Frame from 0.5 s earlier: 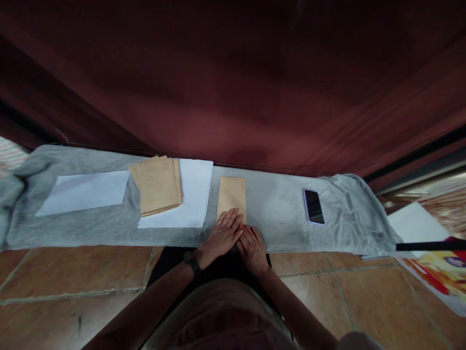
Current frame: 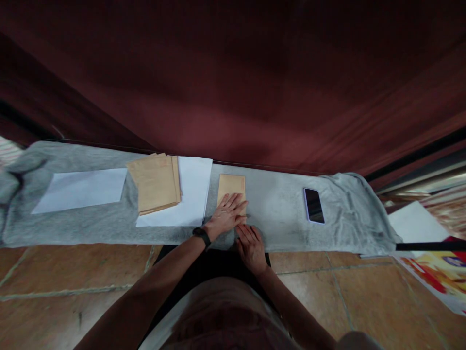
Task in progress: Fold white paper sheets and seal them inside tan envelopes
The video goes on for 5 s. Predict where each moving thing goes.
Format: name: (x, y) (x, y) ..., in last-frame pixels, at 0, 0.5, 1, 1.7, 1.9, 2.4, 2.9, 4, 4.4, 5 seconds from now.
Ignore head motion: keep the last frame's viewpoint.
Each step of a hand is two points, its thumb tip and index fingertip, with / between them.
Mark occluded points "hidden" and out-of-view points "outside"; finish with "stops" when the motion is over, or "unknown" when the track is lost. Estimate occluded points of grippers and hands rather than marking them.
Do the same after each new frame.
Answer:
left hand: (244, 218)/(247, 203) (245, 216)/(246, 200) (240, 215)/(239, 198) (229, 224)/(228, 209) (231, 234)/(235, 221) (233, 239)/(237, 226) (233, 239)/(237, 226) (226, 239)/(230, 227) (227, 239)/(231, 227) (233, 239)/(238, 224)
right hand: (239, 241)/(235, 228) (239, 241)/(235, 228) (239, 241)/(235, 228) (242, 241)/(238, 228) (241, 235)/(237, 223) (238, 208)/(237, 197) (236, 212)/(236, 201) (244, 239)/(243, 225) (235, 237)/(233, 224) (246, 225)/(243, 220)

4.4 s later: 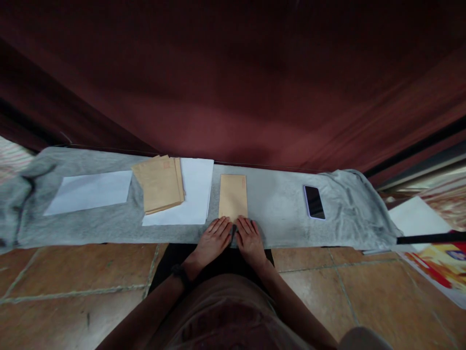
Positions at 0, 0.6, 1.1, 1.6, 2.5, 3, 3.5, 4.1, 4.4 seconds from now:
tan envelope: (234, 197) (234, 197) (234, 197) (233, 196) (261, 190) (290, 198) stops
left hand: (230, 236)/(233, 224) (236, 236)/(240, 221) (237, 237)/(240, 221) (235, 232)/(238, 218) (239, 206)/(239, 195) (241, 221)/(243, 211) (202, 219)/(198, 206) (198, 223)/(202, 223) (195, 219)/(197, 220)
right hand: (238, 233)/(235, 221) (248, 222)/(245, 218) (245, 221)/(247, 217) (244, 218)/(244, 221) (273, 210)/(271, 212) (305, 216)/(302, 215) (276, 218)/(275, 210) (241, 223)/(235, 215) (241, 224)/(235, 215)

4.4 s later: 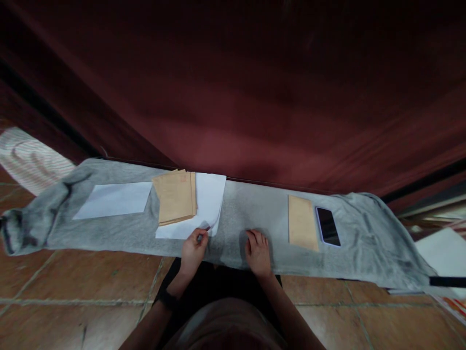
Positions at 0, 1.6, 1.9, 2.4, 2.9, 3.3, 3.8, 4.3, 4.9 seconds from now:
white paper sheet: (199, 205) (250, 222) stops
left hand: (205, 234)/(207, 235) (240, 262)/(245, 244) (230, 256)/(240, 244) (231, 254)/(238, 250) (243, 235)/(245, 222) (254, 209)/(248, 197) (250, 209)/(244, 196) (250, 209)/(245, 196) (249, 235)/(245, 219)
right hand: (250, 243)/(245, 233) (270, 238)/(270, 235) (272, 242)/(270, 237) (268, 236)/(266, 226) (247, 215)/(247, 206) (252, 207)/(251, 196) (260, 203)/(264, 194) (253, 223)/(256, 210) (253, 232)/(256, 219)

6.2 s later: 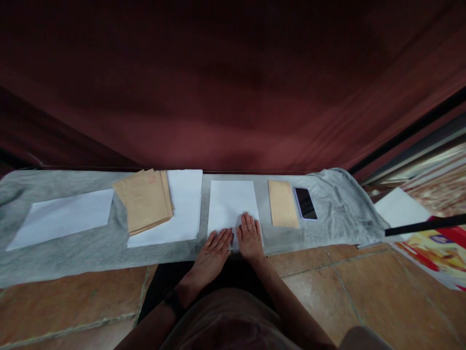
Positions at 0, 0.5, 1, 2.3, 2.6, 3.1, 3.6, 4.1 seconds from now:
left hand: (224, 250)/(233, 236) (228, 237)/(226, 219) (229, 219)/(229, 204) (224, 192)/(219, 182) (224, 192)/(220, 182) (232, 240)/(230, 223) (215, 252)/(222, 238) (213, 243)/(219, 243)
right hand: (239, 230)/(242, 216) (236, 228)/(238, 215) (240, 217)/(241, 204) (242, 191)/(247, 184) (242, 212)/(244, 201) (239, 231)/(241, 218) (254, 240)/(252, 226) (267, 239)/(257, 227)

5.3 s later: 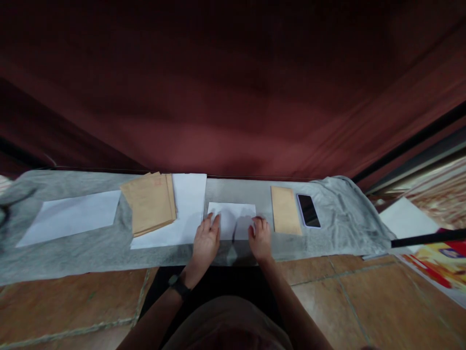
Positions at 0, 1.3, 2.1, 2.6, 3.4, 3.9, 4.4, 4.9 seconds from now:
left hand: (217, 229)/(220, 215) (234, 236)/(229, 220) (229, 229)/(229, 215) (227, 217)/(222, 205) (228, 237)/(228, 222) (225, 239)/(221, 223) (224, 239)/(221, 223) (229, 218)/(228, 206)
right hand: (251, 227)/(249, 220) (255, 222)/(257, 218) (239, 220)/(238, 212) (235, 215)/(237, 205) (244, 219)/(249, 207) (239, 233)/(242, 220) (243, 234)/(250, 219) (243, 230)/(247, 217)

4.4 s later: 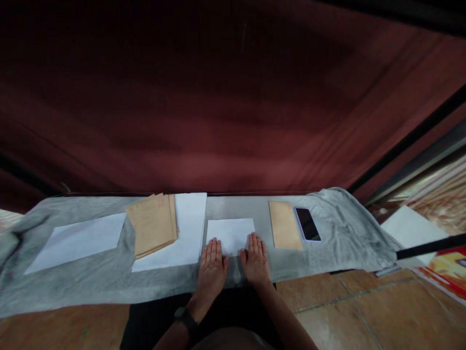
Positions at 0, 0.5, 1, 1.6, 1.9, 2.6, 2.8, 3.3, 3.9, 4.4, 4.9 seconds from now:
left hand: (225, 257)/(222, 240) (229, 235)/(228, 222) (224, 240)/(223, 227) (213, 257)/(226, 249) (213, 253)/(223, 247) (220, 241)/(213, 224) (215, 239)/(212, 217) (216, 241)/(213, 225) (238, 239)/(235, 226) (233, 236)/(224, 224) (231, 251)/(232, 235)
right hand: (243, 251)/(250, 235) (244, 246)/(247, 233) (238, 235)/(242, 223) (240, 247)/(240, 235) (223, 257)/(220, 242) (254, 236)/(253, 228) (260, 245)/(264, 233) (237, 241)/(236, 229) (235, 240)/(232, 226) (245, 236)/(250, 224) (237, 247)/(238, 234)

